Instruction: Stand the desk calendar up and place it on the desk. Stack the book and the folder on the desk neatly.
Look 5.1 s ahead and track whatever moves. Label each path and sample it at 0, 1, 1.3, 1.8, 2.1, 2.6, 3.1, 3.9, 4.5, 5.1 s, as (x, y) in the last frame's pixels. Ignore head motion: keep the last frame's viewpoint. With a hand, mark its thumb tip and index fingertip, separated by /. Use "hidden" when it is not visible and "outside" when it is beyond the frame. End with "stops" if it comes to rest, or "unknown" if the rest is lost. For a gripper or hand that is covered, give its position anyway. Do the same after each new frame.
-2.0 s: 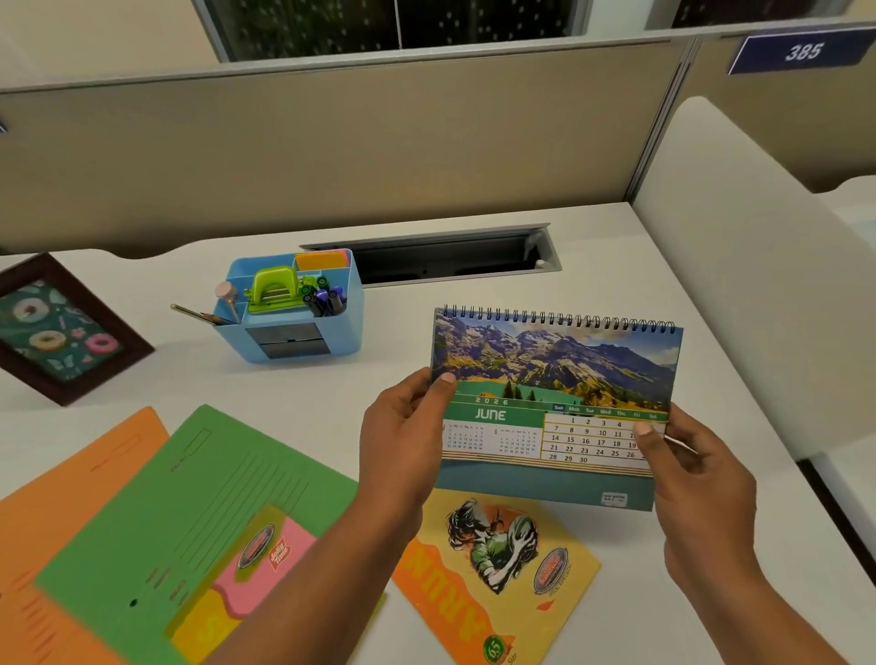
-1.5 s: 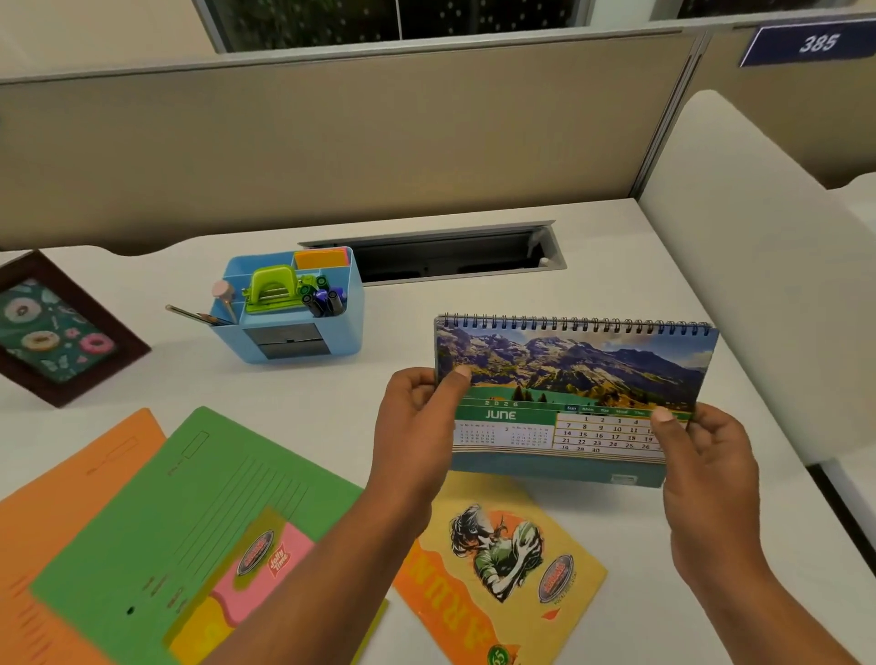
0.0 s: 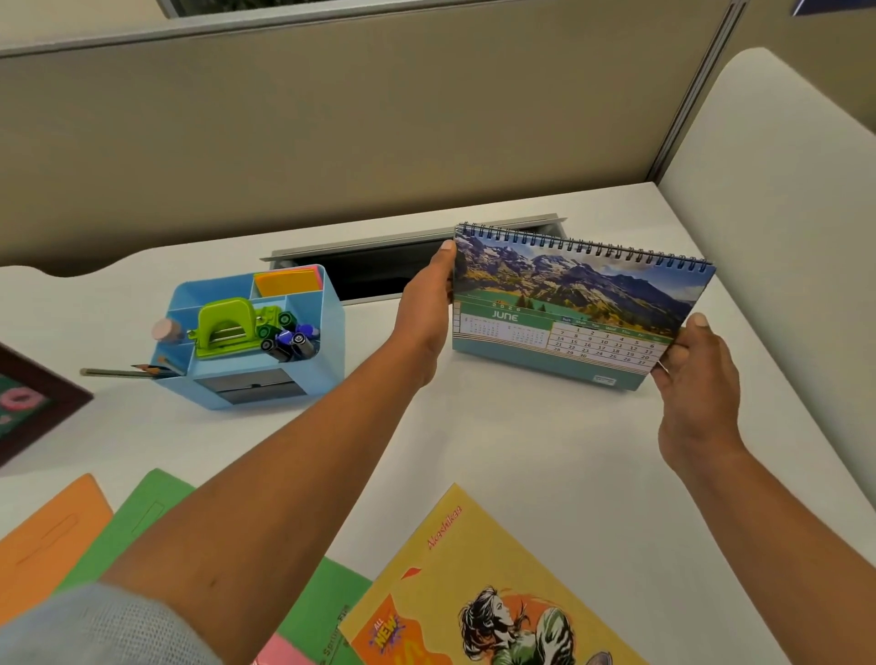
large yellow and orange notebook: (493, 610) (493, 610) (493, 610) (493, 610) (493, 610) (493, 610) (493, 610) (493, 610) (493, 610) (501, 637)
left hand: (447, 245)/(478, 265) (465, 260)/(491, 280) (460, 262)/(490, 282) (460, 264)/(492, 282) (459, 264)/(491, 282) (462, 268)/(492, 287) (443, 281)/(442, 288) (304, 612)/(263, 542) outside/(285, 644) outside
right hand: (698, 320)/(675, 325) (671, 336)/(645, 333) (668, 339)/(642, 334) (665, 340)/(639, 333) (664, 340)/(641, 334) (662, 343)/(642, 337) (651, 356)/(665, 350) (442, 651)/(446, 545) (410, 664)/(438, 580) (540, 650)/(577, 593)

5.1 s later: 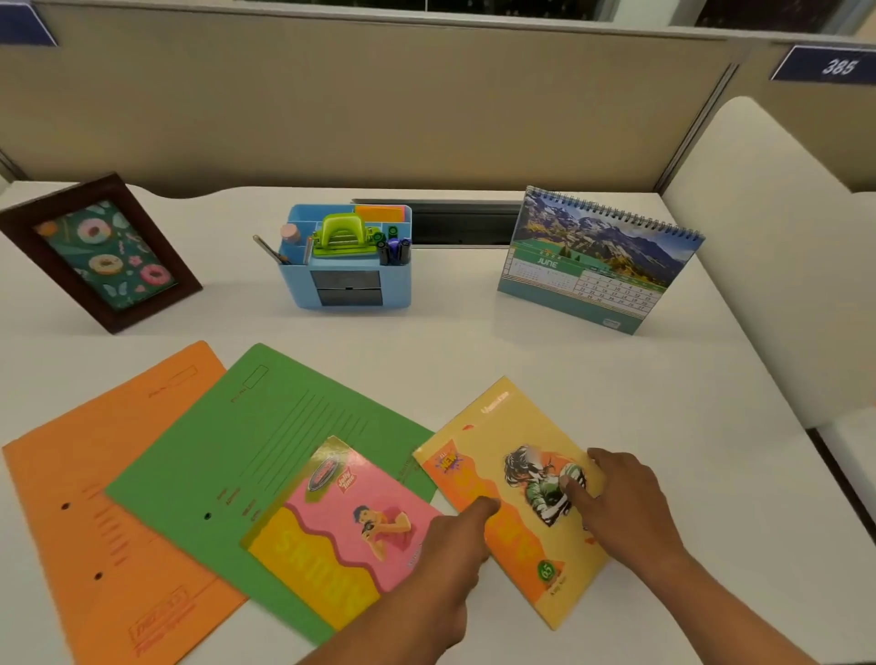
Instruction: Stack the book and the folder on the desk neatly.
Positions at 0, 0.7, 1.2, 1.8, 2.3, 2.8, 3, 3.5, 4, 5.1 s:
large yellow and orange notebook: (524, 496) (584, 431) (583, 415) (581, 419) (581, 420) (600, 479) stops
small pink and yellow notebook: (345, 535) (345, 535) (345, 535) (345, 535) (345, 535) (345, 535) (345, 535) (345, 535) (380, 521) (576, 406)
left hand: (496, 494)/(488, 521) (545, 426)/(543, 421) (538, 410)/(536, 407) (538, 426)/(524, 418) (534, 430)/(521, 423) (487, 453)/(465, 440) (393, 516)/(374, 508) (330, 588)/(312, 591) (345, 558)/(352, 570) (564, 466)/(544, 431)
right hand: (565, 477)/(590, 452) (664, 421)/(651, 410) (646, 417)/(637, 407) (642, 424)/(635, 412) (636, 428)/(635, 412) (621, 425)/(626, 402) (535, 439)/(537, 416) (428, 511)/(428, 483) (432, 504)/(429, 500) (634, 420)/(627, 411)

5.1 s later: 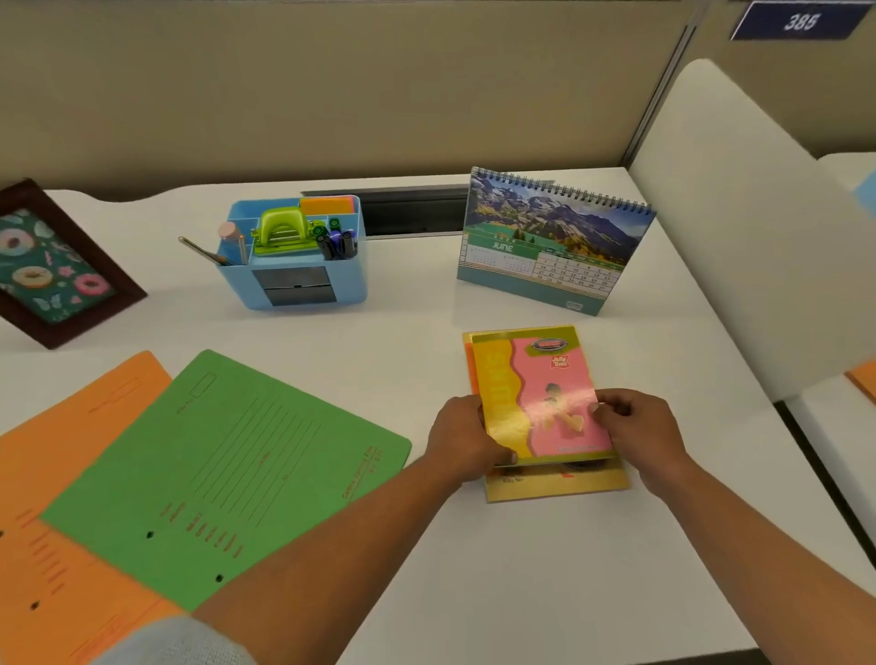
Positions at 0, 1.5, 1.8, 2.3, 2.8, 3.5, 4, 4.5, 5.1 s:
green file folder: (233, 480) (233, 480) (233, 480) (233, 480) (233, 480) (220, 520) (77, 554) (107, 509) (260, 483)
left hand: (519, 460)/(499, 424) (519, 458)/(486, 408) (522, 461)/(490, 409) (508, 436)/(446, 386) (279, 523)/(238, 505) (158, 610)/(178, 629) (13, 634)/(28, 636) (52, 578)/(79, 541) (219, 531)/(194, 511)
right hand: (593, 407)/(586, 398) (573, 412)/(582, 388) (573, 412)/(582, 388) (584, 396)/(599, 380) (433, 401)/(428, 423) (345, 467)/(372, 426) (234, 503)/(242, 494) (307, 484)/(293, 475) (397, 501)/(390, 495)

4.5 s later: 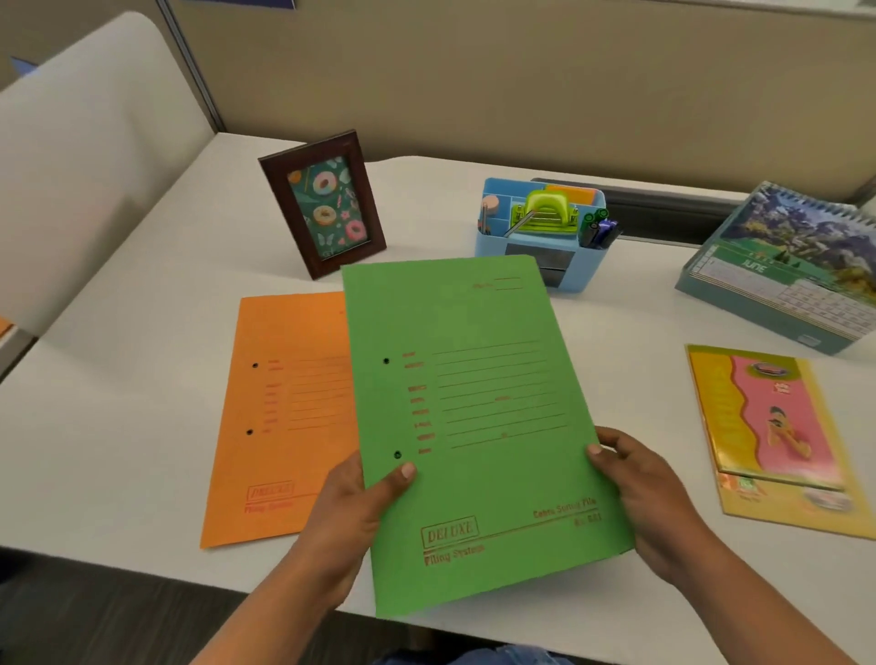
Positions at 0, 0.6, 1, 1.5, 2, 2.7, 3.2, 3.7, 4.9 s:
green file folder: (476, 425) (557, 437) (552, 438) (550, 439) (542, 429) stops
orange file folder: (298, 409) (298, 409) (298, 409) (298, 409) (298, 409) (311, 409) (356, 396) (555, 434) (535, 436)
left hand: (413, 470)/(418, 446) (484, 470)/(464, 446) (478, 465)/(450, 443) (478, 466)/(450, 438) (401, 458)/(360, 419) (218, 465)/(227, 469) (233, 489)/(251, 460) (465, 475)/(465, 463) (453, 483)/(446, 472)
right hand: (591, 450)/(574, 438) (642, 488)/(636, 481) (625, 492)/(631, 478) (618, 497)/(635, 466) (587, 481)/(599, 449) (402, 501)/(394, 438) (480, 417)/(466, 403) (656, 485)/(646, 466) (625, 490)/(635, 467)

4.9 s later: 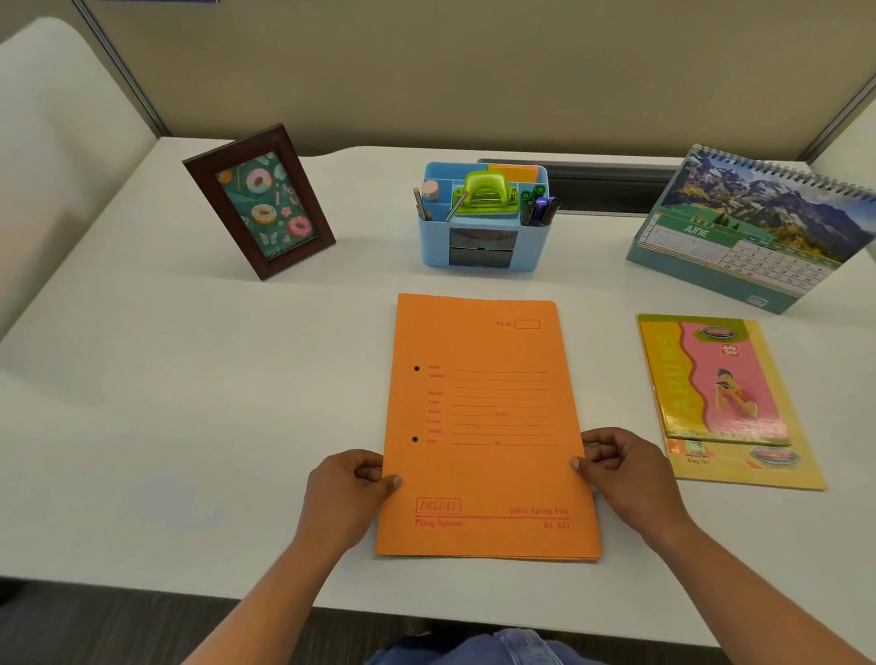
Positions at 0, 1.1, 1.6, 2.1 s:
left hand: (399, 473)/(391, 462) (408, 460)/(384, 441) (495, 443)/(463, 403) (490, 442)/(466, 401)
right hand: (571, 463)/(580, 441) (566, 462)/(578, 439) (571, 442)/(581, 403) (578, 459)/(578, 412)

